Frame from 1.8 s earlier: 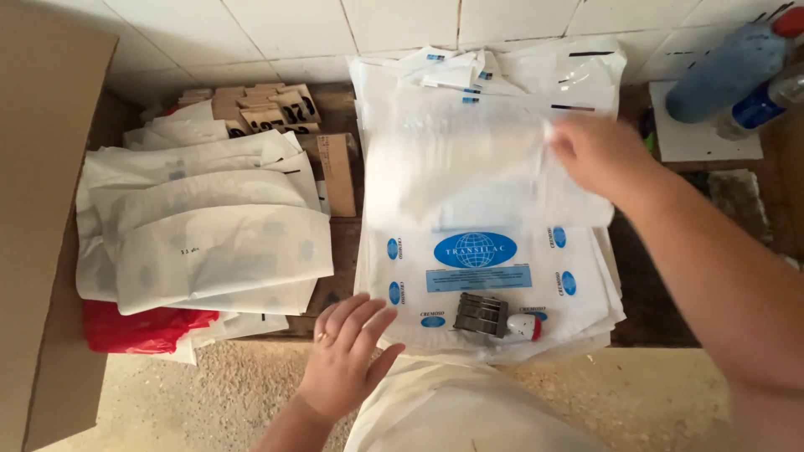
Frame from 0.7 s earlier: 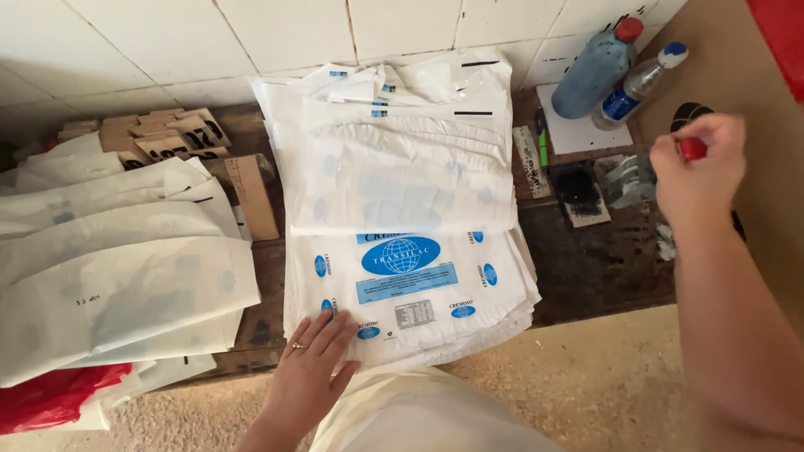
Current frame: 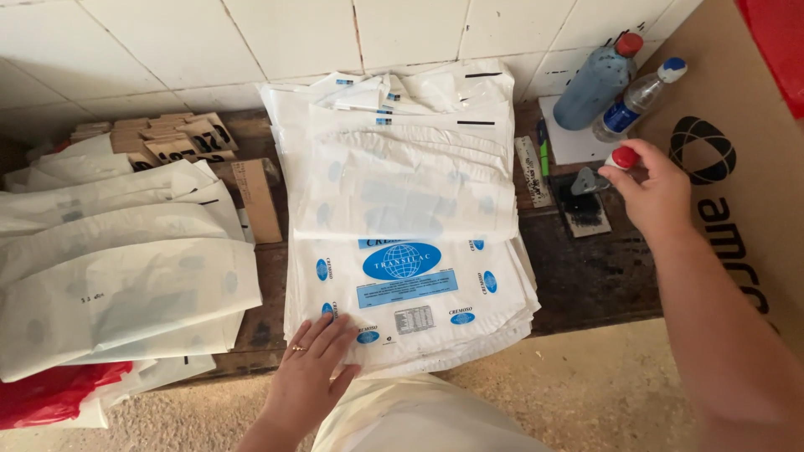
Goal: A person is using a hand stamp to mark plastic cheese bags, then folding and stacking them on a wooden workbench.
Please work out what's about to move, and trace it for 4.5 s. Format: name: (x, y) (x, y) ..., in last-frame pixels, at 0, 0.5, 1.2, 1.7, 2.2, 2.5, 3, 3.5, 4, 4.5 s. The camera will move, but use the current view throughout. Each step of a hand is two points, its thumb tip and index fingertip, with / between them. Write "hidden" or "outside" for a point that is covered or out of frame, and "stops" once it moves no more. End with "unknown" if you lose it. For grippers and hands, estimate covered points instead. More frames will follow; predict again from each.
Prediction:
date stamp with red and white handle: (603, 172) (591, 178) (393, 294) (366, 311) (462, 261) (495, 265) (380, 312) (418, 271) (479, 271) (372, 314)
white plastic cheese bag: (406, 277) (406, 277) (406, 277) (406, 277) (406, 277) (403, 284) (413, 258) (411, 261) (410, 268) (407, 243)
white plastic cheese bag: hidden hidden hidden hidden hidden hidden (410, 312) (410, 312) (414, 319) (411, 258)
left hand: (358, 366)/(356, 329) (357, 366)/(355, 329) (373, 369)/(378, 343) (356, 364)/(358, 346) (361, 358)/(362, 349) (360, 349)/(355, 342) (345, 301)/(335, 296) (350, 371)/(349, 344) (348, 341)/(326, 344) (330, 295)/(325, 289)
right hand: (602, 171)/(618, 147) (588, 178)/(612, 155) (393, 312)/(402, 273) (362, 328)/(375, 297) (479, 252)/(495, 229) (514, 260)/(531, 236) (379, 328)/(385, 296) (428, 265)/(446, 238) (506, 264)/(515, 237) (372, 328)/(376, 299)

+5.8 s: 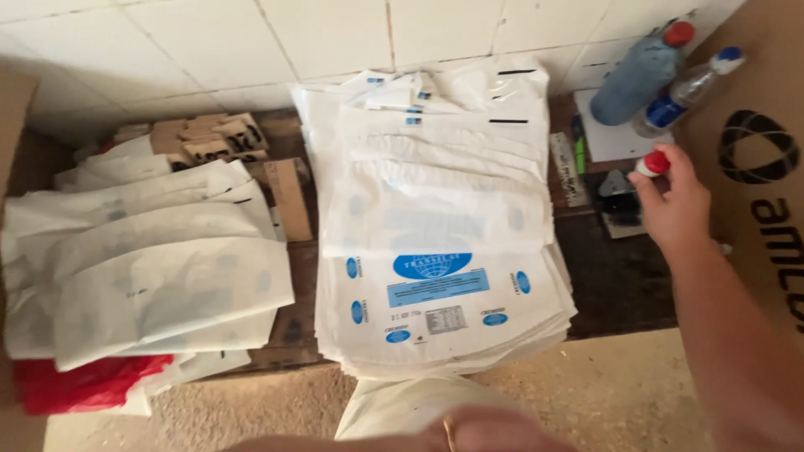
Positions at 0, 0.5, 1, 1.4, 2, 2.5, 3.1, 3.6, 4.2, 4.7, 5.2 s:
date stamp with red and white handle: (634, 176) (646, 168) (603, 251) (556, 300) (409, 293) (506, 278) (427, 309) (458, 263) (524, 290) (411, 310) (546, 199)
white plastic cheese bag: (440, 294) (440, 294) (442, 294) (451, 241) (436, 211) (436, 211) hidden hidden hidden hidden hidden
white plastic cheese bag: hidden hidden hidden (444, 300) (444, 300) (439, 294) (439, 241) (431, 227) (431, 227) hidden hidden
white plastic cheese bag: hidden hidden hidden hidden hidden hidden (441, 304) (441, 304) (438, 307) (434, 239) (434, 239)
left hand: (540, 448)/(574, 440) (389, 370)/(376, 359) (375, 342)/(371, 341) (358, 231)/(350, 235) (363, 357)/(367, 333) (361, 340)/(359, 338) (364, 240)/(339, 237) (362, 351)/(363, 340) (368, 317)/(350, 323) (366, 292)/(362, 266) (361, 351)/(367, 345)
right hand: (638, 176)/(659, 148) (646, 165)/(675, 138) (619, 252)/(635, 220) (565, 307)/(568, 263) (406, 303)/(406, 275) (515, 281)/(532, 245) (423, 318)/(429, 287) (463, 259)/(479, 228) (538, 294)/(550, 259) (406, 317)/(408, 292) (548, 205)/(575, 169)

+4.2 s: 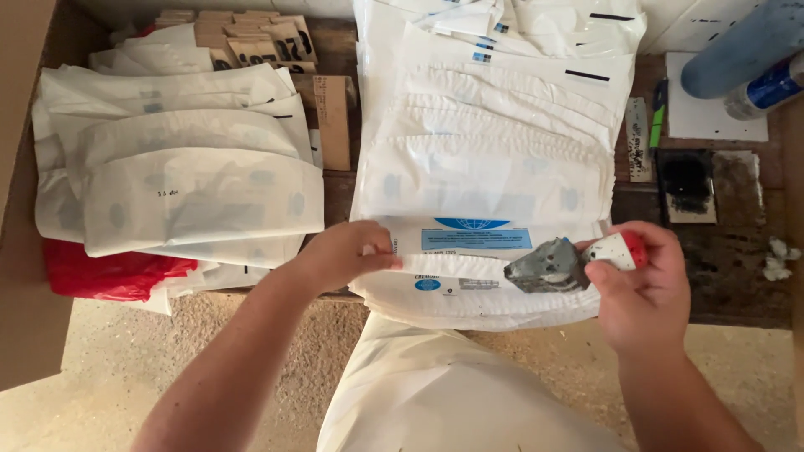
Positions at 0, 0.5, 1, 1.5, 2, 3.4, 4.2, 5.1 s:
date stamp with red and white handle: (575, 261) (446, 262) (619, 168) (726, 158) (730, 143) (570, 278) (446, 270) (586, 255)
white plastic cheese bag: (477, 264) (493, 189) (493, 189) (493, 189) hidden hidden hidden hidden
white plastic cheese bag: hidden (484, 262) (484, 262) (485, 260) (488, 178) (488, 183) hidden hidden
white plastic cheese bag: hidden hidden hidden hidden (480, 259) (476, 259) (496, 188) (496, 188)
white plastic cheese bag: hidden hidden hidden hidden hidden (470, 299) (470, 299) (480, 263)
left hand: (400, 262)/(380, 264) (403, 236)/(403, 208) (384, 295)/(391, 290) (399, 284)/(388, 283) (374, 145)/(360, 149) (399, 258)/(389, 253) (411, 223)/(399, 196) (402, 279)/(370, 280)
right hand: (590, 267)/(613, 232) (438, 268)/(447, 243) (619, 176)/(662, 138) (730, 160)/(763, 131) (728, 148)/(765, 123) (580, 286)/(605, 248) (441, 275)/(446, 251) (603, 262)/(627, 226)

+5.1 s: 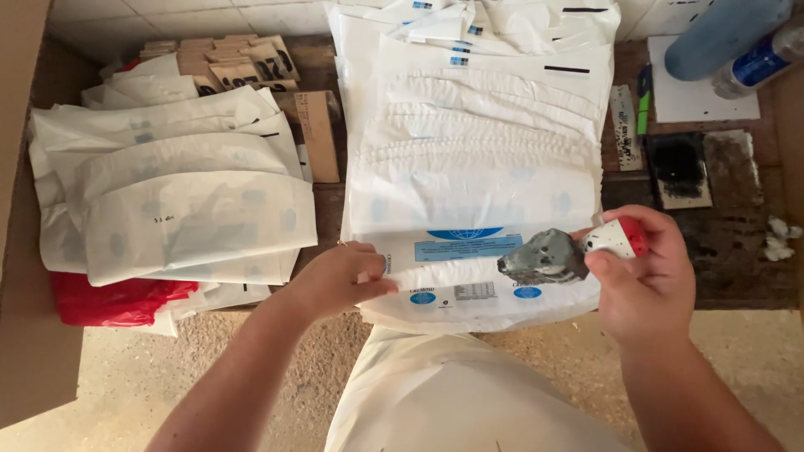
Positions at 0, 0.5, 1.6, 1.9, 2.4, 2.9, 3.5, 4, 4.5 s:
date stamp with red and white handle: (572, 251) (435, 276) (704, 141) (716, 134) (447, 288) (515, 229) (506, 283) (470, 244) (504, 272)
white plastic cheese bag: (470, 266) (481, 193) hidden hidden hidden hidden hidden hidden hidden
white plastic cheese bag: (475, 301) (475, 301) (481, 190) (472, 187) (472, 187) (472, 187) (472, 187) hidden hidden
white plastic cheese bag: hidden hidden (474, 272) (474, 272) (474, 272) (472, 276) (478, 241) (467, 179) (467, 179)
white plastic cheese bag: hidden hidden hidden hidden hidden hidden (470, 287) (470, 287) (479, 221)
left hand: (394, 287)/(362, 290) (407, 263)/(408, 251) (354, 200)/(351, 196) (395, 252)/(391, 218) (381, 327)/(387, 300) (387, 306)/(392, 300) (386, 244)/(369, 250) (393, 341)/(406, 309) (370, 216)/(372, 208)
right hand: (588, 257)/(609, 220) (431, 282)/(432, 257) (709, 144)/(733, 111) (716, 138)/(745, 105) (444, 302)/(441, 272) (525, 237)/(544, 196) (510, 295)/(527, 257) (470, 252)/(480, 212) (506, 286)/(525, 240)

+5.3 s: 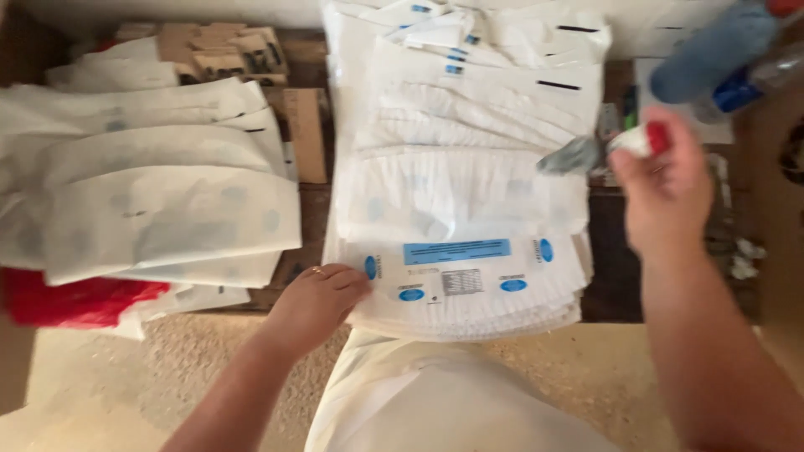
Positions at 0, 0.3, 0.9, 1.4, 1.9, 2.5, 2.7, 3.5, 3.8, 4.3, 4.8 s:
date stamp with red and white handle: (604, 149) (701, 153) (684, 160) (438, 270) (457, 223) (422, 255) (423, 231) (420, 208) (487, 207) (406, 214) (636, 134)
white plastic cheese bag: (460, 270) (460, 270) (457, 272) (466, 196) (457, 191) hidden hidden hidden hidden hidden hidden
white plastic cheese bag: hidden hidden hidden (448, 270) (448, 270) (458, 193) (459, 194) hidden hidden hidden hidden
white plastic cheese bag: hidden hidden hidden hidden hidden (442, 255) (442, 255) (442, 255) (439, 247) (459, 192) (465, 194)
left hand: (357, 300)/(368, 291) (364, 315)/(375, 291) (372, 285)/(358, 287) (381, 215)/(346, 163) (357, 300)/(362, 292) (357, 185)/(341, 166) (371, 225)/(364, 207) (363, 285)/(370, 256) (361, 247)/(364, 244) (367, 204)/(346, 169) (357, 265)/(367, 247)
right hand: (612, 157)/(648, 118) (707, 155)/(734, 121) (691, 163)/(715, 132) (437, 280)/(444, 243) (459, 231)/(477, 190) (421, 261)/(425, 228) (422, 239)/(431, 205) (417, 209)/(428, 174) (497, 204)/(516, 168) (400, 225)/(405, 191) (644, 137)/(684, 104)

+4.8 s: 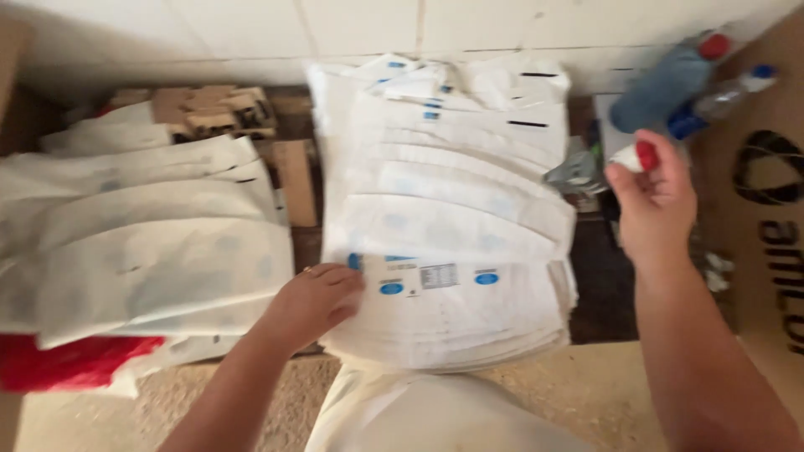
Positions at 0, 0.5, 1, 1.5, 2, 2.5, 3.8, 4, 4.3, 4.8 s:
date stamp with red and white handle: (602, 166) (651, 184) (656, 185) (500, 238) (400, 247) (459, 234) (456, 226) (474, 241) (491, 251) (458, 270)
white plastic cheese bag: (440, 276) (440, 276) (437, 276) (430, 237) (443, 224) (443, 224) hidden hidden hidden hidden
white plastic cheese bag: hidden hidden hidden hidden hidden hidden (434, 274) (434, 274) (434, 274) (413, 255)
left hand: (352, 304)/(360, 285) (332, 293)/(347, 284) (342, 291)/(345, 289) (340, 233)/(336, 228) (357, 298)/(363, 268) (352, 303)/(358, 279) (359, 294)/(358, 280) (344, 311)/(352, 280) (345, 304)/(350, 288) (347, 249)/(343, 244)
right hand: (609, 169)/(640, 138) (655, 187)/(671, 159) (662, 184)/(683, 156) (516, 248)/(530, 200) (395, 254)/(399, 223) (468, 240)/(482, 204) (465, 224)/(481, 190) (486, 240)/(501, 204) (504, 252)/(520, 215) (464, 276)/(482, 231)

